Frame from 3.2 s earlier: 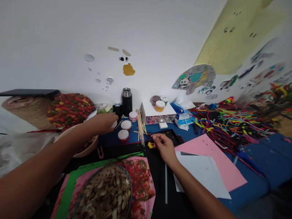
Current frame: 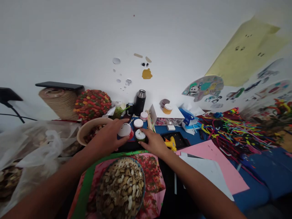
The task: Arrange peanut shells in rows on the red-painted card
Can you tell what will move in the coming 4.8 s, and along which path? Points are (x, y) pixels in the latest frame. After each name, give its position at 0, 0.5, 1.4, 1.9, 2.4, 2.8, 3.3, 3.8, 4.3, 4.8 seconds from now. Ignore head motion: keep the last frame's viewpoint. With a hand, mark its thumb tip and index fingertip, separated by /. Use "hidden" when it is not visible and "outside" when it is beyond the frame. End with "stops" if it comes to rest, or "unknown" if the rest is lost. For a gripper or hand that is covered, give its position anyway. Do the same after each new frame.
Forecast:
red paint jar: (127, 133) (125, 146) (134, 148) (135, 156) (138, 147) (142, 149) (138, 149) (133, 144) (131, 142) (131, 141)
white lid with red paint inside: (125, 130) (122, 144) (133, 144) (134, 151) (137, 141) (140, 142) (131, 145) (122, 137) (117, 138) (116, 139)
left hand: (127, 134)/(128, 120) (123, 149)/(127, 137) (135, 145)/(127, 140) (137, 157)/(132, 148) unknown
right hand: (140, 143)/(139, 130) (137, 144)/(136, 133) (129, 158)/(130, 150) (126, 165)/(127, 153) (128, 153)/(135, 144) (130, 155)/(135, 144) (128, 158)/(134, 147) (124, 155)/(129, 142) (124, 151)/(130, 139) (126, 150)/(130, 138)

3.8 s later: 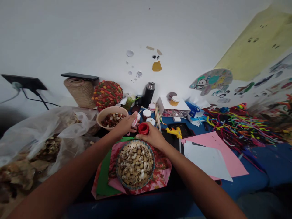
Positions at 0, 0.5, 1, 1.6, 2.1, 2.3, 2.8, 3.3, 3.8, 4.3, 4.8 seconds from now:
green paint jar: (151, 123) (151, 123) (151, 123) (151, 123) (151, 123) (151, 123) (151, 123) (151, 123) (151, 123) (152, 120) (154, 116)
white lid with green paint inside: (151, 122) (151, 122) (151, 122) (151, 122) (151, 122) (151, 122) (151, 122) (151, 122) (151, 122) (152, 118) (154, 114)
white lid with red paint inside: (136, 120) (131, 122) (130, 123) (138, 118) (159, 115) (164, 112) (169, 104) stops
left hand: (139, 111)/(139, 121) (128, 111)/(136, 120) (127, 113)/(133, 118) (138, 109)/(140, 117) (159, 105)/(161, 113) (159, 106)/(160, 112) (167, 121)/(165, 124) (167, 132)/(169, 129) (170, 130)/(169, 127) (150, 123)/(155, 122) (156, 119)/(157, 114)
right hand: (136, 136)/(140, 127) (135, 134)/(140, 125) (137, 134)/(140, 125) (141, 128)/(141, 117) (156, 120)/(158, 113) (161, 114)/(164, 110) (168, 106)/(171, 101) (186, 124)/(184, 130) (187, 137)/(182, 142) (171, 132)/(168, 135) (160, 128)/(161, 120)

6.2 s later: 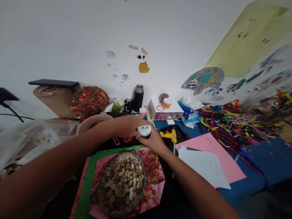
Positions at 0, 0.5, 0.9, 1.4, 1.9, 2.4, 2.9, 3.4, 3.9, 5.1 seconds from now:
green paint jar: (145, 134) (147, 130) (145, 133) (146, 132) (143, 131) (142, 133) (141, 132) (139, 129) stops
white lid with green paint inside: (145, 130) (147, 127) (145, 128) (145, 128) (142, 126) (141, 130) (141, 127) (139, 118) (159, 106) (162, 108)
left hand: (138, 134)/(150, 127) (149, 137)/(145, 121) (145, 135)/(145, 124) (139, 134)/(149, 126) (143, 131)/(139, 123) (137, 136)/(143, 127) (142, 133)/(137, 125) (142, 122)/(140, 117) (159, 100)/(159, 107) (133, 119)/(136, 117)
right hand: (138, 137)/(141, 125) (139, 136)/(141, 127) (137, 137)/(141, 127) (137, 137)/(141, 124) (136, 137)/(140, 128) (138, 138)/(142, 129) (137, 136)/(141, 130) (141, 133)/(142, 125) (160, 133)/(158, 134) (164, 113)/(164, 112)

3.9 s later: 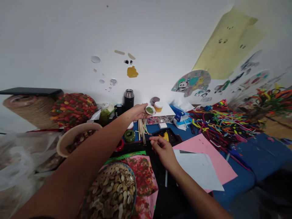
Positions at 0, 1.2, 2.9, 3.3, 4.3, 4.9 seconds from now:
brown paint jar with white lid: (130, 126) (130, 126) hidden (135, 135) (128, 151) (131, 150)
left hand: (149, 104)/(150, 111) (123, 125)/(127, 122) (140, 136)/(136, 133) (135, 139)/(135, 132) (120, 160)/(129, 149) (130, 136)/(121, 145)
right hand: (150, 140)/(149, 140) (155, 117)/(155, 116) (123, 149)/(127, 142) (120, 148)/(125, 139) (118, 162)/(123, 146) (120, 160)/(126, 145)

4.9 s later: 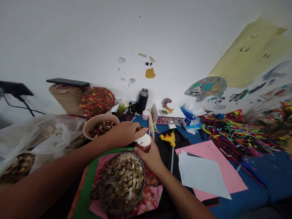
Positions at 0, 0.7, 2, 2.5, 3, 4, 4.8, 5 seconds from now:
brown paint jar with white lid: (144, 142) (145, 139) (154, 124) (161, 100) (161, 103) stops
small pink jar: (146, 114) (146, 114) hidden hidden (148, 115) (140, 112) (139, 116) (139, 116)
left hand: (145, 128)/(136, 135) (145, 142)/(139, 136) (158, 128)/(158, 120) (163, 103)/(160, 97) (150, 109)/(151, 106) (140, 115)/(140, 110) (133, 121)/(136, 117) (126, 137)/(133, 127)
right hand: (134, 148)/(139, 137) (138, 147)/(142, 137) (154, 146)/(154, 134) (162, 162)/(154, 155) (161, 161)/(153, 156) (155, 160)/(149, 159) (164, 149)/(159, 149) (159, 151)/(155, 151)

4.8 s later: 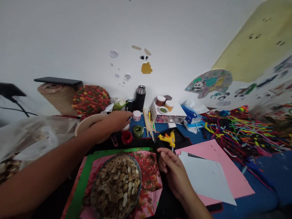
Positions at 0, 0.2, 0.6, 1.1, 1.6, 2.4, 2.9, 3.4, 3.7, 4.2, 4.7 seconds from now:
yellow paint jar with white lid: (169, 106) (169, 106) (169, 106) (169, 106) (169, 106) (169, 104) (181, 106) (176, 107) (176, 108) (172, 102) (172, 102)
left hand: (129, 121)/(133, 116) (121, 138)/(130, 127) (123, 144)/(134, 125) (124, 139)/(136, 122) (125, 136)/(131, 118) (122, 144)/(127, 132) (125, 146)/(133, 135) (120, 151)/(129, 141) (120, 149)/(127, 142) (116, 152)/(124, 145) (112, 155)/(123, 146)
right hand: (161, 153)/(156, 152) (156, 154)/(152, 154) (152, 159)/(148, 159) (154, 154)/(150, 155) (172, 123)/(169, 125) (166, 105)/(171, 101) (186, 101)/(182, 106) (176, 107)/(181, 102) (177, 106)/(182, 102) (170, 102)/(172, 95) (165, 102)/(166, 97)

